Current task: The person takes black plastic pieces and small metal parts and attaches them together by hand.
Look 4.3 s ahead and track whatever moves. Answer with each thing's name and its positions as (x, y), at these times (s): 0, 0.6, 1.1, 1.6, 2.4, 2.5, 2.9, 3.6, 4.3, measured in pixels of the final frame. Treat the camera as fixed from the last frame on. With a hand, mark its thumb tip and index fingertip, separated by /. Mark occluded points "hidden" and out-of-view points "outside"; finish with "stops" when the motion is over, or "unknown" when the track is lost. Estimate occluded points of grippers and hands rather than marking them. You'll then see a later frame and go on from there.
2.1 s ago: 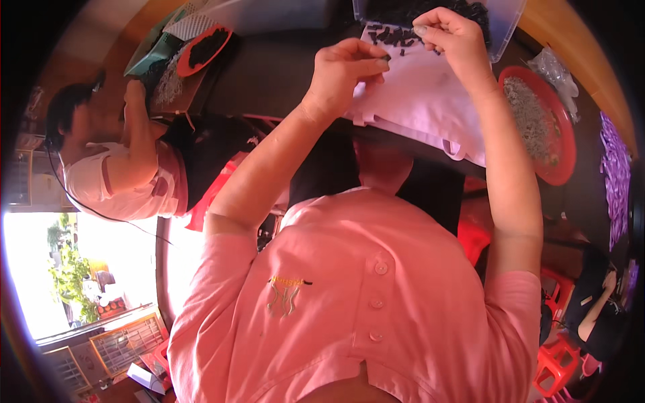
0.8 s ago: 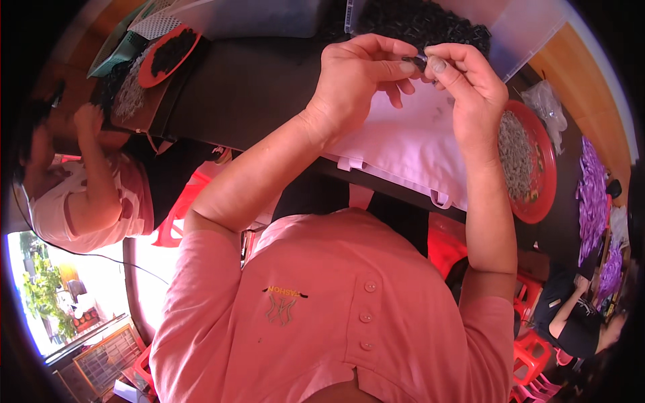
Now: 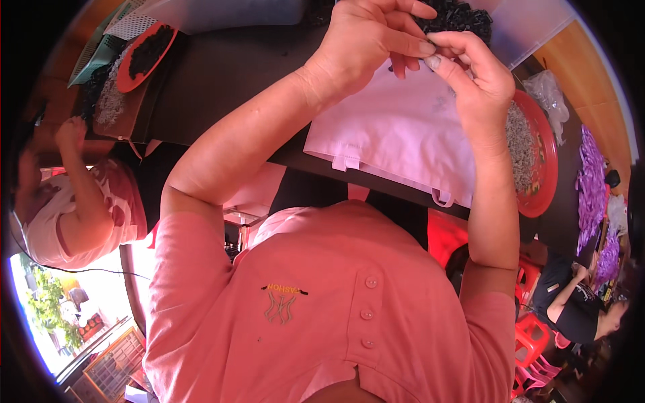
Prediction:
small black plastic piece: (427, 43) (401, 39) (407, 45) (412, 45) (421, 54) stops
small black plastic piece: hidden hidden (407, 55) (422, 47) (426, 59) (425, 60) (422, 57) (420, 54) (417, 56)
left hand: (426, 41)/(426, 15) (395, 32)/(399, 30) (402, 41)/(407, 43) (407, 47)/(412, 48) (414, 58)/(415, 55) (414, 59)/(415, 57) (413, 66)/(414, 63) (410, 57)/(411, 56) (406, 54)/(408, 54)
right hand: (434, 57)/(432, 38) (401, 69)/(402, 54) (412, 63)/(413, 58) (428, 48)/(423, 40) (432, 52)/(421, 42) (432, 54)/(421, 44) (431, 61)/(416, 44) (429, 51)/(422, 33) (404, 67)/(414, 49)

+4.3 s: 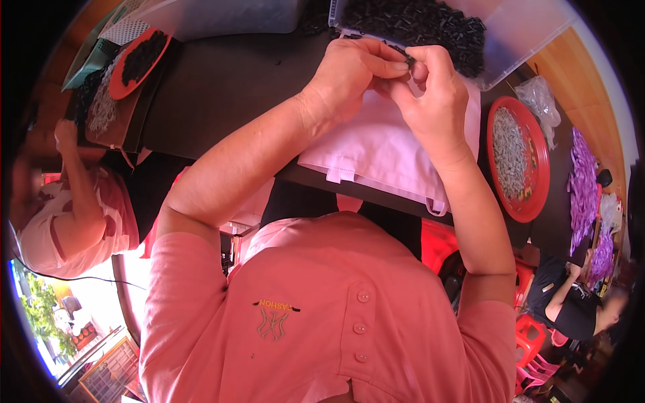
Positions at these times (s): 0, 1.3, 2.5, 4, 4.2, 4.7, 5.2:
right hand: (399, 77)/(409, 59) (464, 43)/(481, 29) (446, 93)/(443, 90) (447, 110)/(440, 101) (438, 114)/(430, 104) (435, 116)/(433, 112) (427, 72)/(421, 67)

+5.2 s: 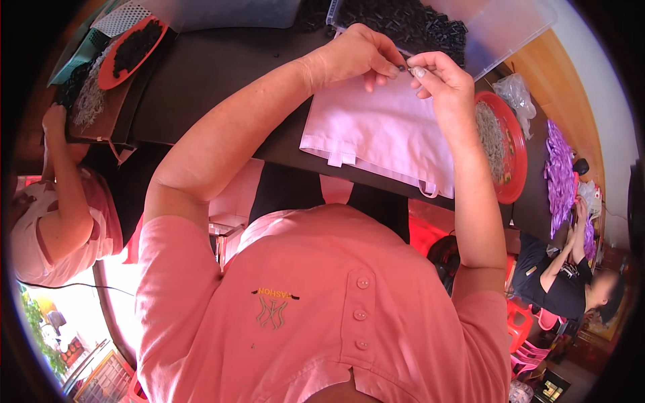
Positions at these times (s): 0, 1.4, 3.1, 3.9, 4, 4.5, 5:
small black plastic piece: (401, 69) (405, 64) (395, 51) (395, 58) (396, 59) (399, 63) (405, 70)
small black plastic piece: hidden hidden (413, 63) (400, 57) (402, 58) (402, 63) (408, 70)
left hand: (396, 73)/(399, 69) (400, 65)/(402, 67) (383, 37)/(384, 38) (388, 61)/(388, 57) (391, 62)/(391, 58) (394, 67)/(395, 64) (401, 74)/(399, 71)
right hand: (416, 68)/(411, 64) (416, 58)/(410, 44) (415, 69)/(415, 65) (407, 66)/(404, 60) (407, 62)/(404, 54) (412, 64)/(408, 55) (415, 67)/(409, 60)

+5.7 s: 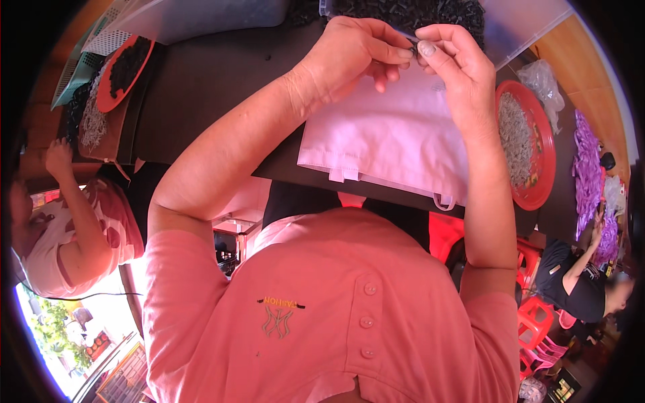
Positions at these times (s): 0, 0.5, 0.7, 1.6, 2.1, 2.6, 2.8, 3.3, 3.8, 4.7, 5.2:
small black plastic piece: (413, 50) (414, 50) (412, 45) (422, 58) (421, 61) (420, 64) (417, 63) hidden hidden hidden hidden
small black plastic piece: (416, 47) (416, 47) (415, 47) (424, 62) (423, 64) (423, 67) (419, 66) hidden hidden hidden hidden
small metal spring: hidden hidden hidden hidden hidden hidden hidden hidden hidden (428, 42) (453, 35)
left hand: (406, 52)/(407, 51) (407, 53)/(408, 51) (401, 50)/(405, 51) (414, 51)/(418, 61) (414, 55)/(415, 66) stops
right hand: (426, 45)/(419, 33) (421, 44)/(417, 39) (408, 63)/(412, 42) (409, 67)/(426, 53) (404, 73)/(423, 60) (401, 72)/(427, 67) (398, 71)/(423, 61) (486, 37)/(494, 33) (495, 34)/(502, 38) (431, 49)/(427, 38) (460, 41)/(457, 30)

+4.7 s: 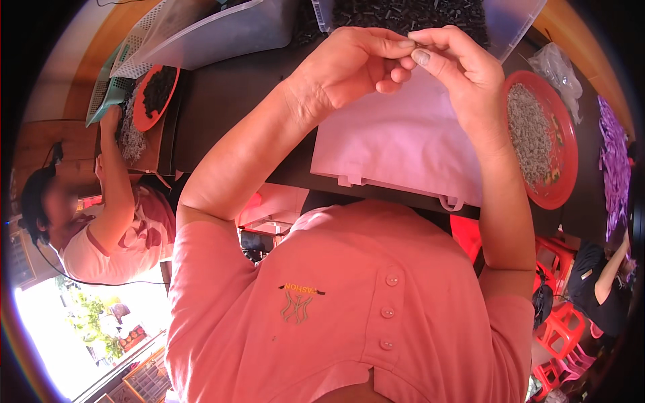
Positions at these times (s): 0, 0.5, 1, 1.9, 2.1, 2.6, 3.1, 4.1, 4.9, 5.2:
small metal spring: (417, 45) (443, 32) (433, 39) (432, 36) (436, 37) (435, 37) (446, 37) (431, 42) (424, 52) hidden
left hand: (406, 41)/(415, 55) (337, 40)/(339, 36) (343, 44)/(346, 36) (361, 50)/(366, 43) (372, 45)/(377, 41) (410, 28)/(426, 32) (352, 24)/(352, 23) (400, 56)/(401, 49) (416, 59)/(420, 56) (408, 42)/(413, 45)
right hand: (422, 51)/(416, 42) (450, 37)/(447, 27) (438, 44)/(436, 35) (437, 42)/(436, 35) (441, 42)/(439, 35) (446, 40)/(441, 30) (454, 40)/(450, 32) (440, 44)/(435, 37) (428, 52)/(427, 45) (419, 55)/(413, 36)

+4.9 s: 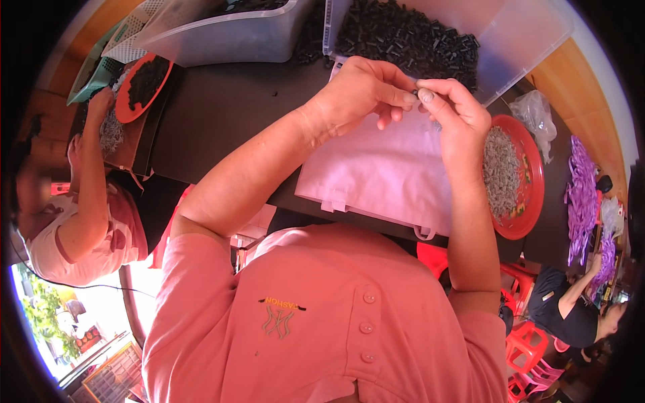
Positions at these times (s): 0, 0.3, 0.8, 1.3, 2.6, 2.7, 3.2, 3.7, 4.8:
small black plastic piece: (414, 94) (413, 88) (353, 2) outside hidden hidden (393, 72) (392, 76) (391, 87)
small black plastic piece: hidden hidden hidden hidden (356, 78) (357, 77) (400, 67) (397, 71) (393, 83)
left hand: (411, 97)/(414, 95) (407, 81)/(410, 83) (349, 2)/(353, 4) (369, 1)/(371, 2) (346, 27)/(349, 27) (347, 30)/(349, 30) (383, 69)/(385, 69) (384, 76)/(388, 77) (386, 88)/(390, 89)
right hand: (423, 93)/(422, 85) (414, 94)/(414, 77) (433, 85)/(437, 73) (463, 77)/(461, 60) (370, 79)/(360, 74) (369, 79)/(360, 73) (408, 64)/(400, 57) (404, 73)/(395, 67) (398, 83)/(395, 76)

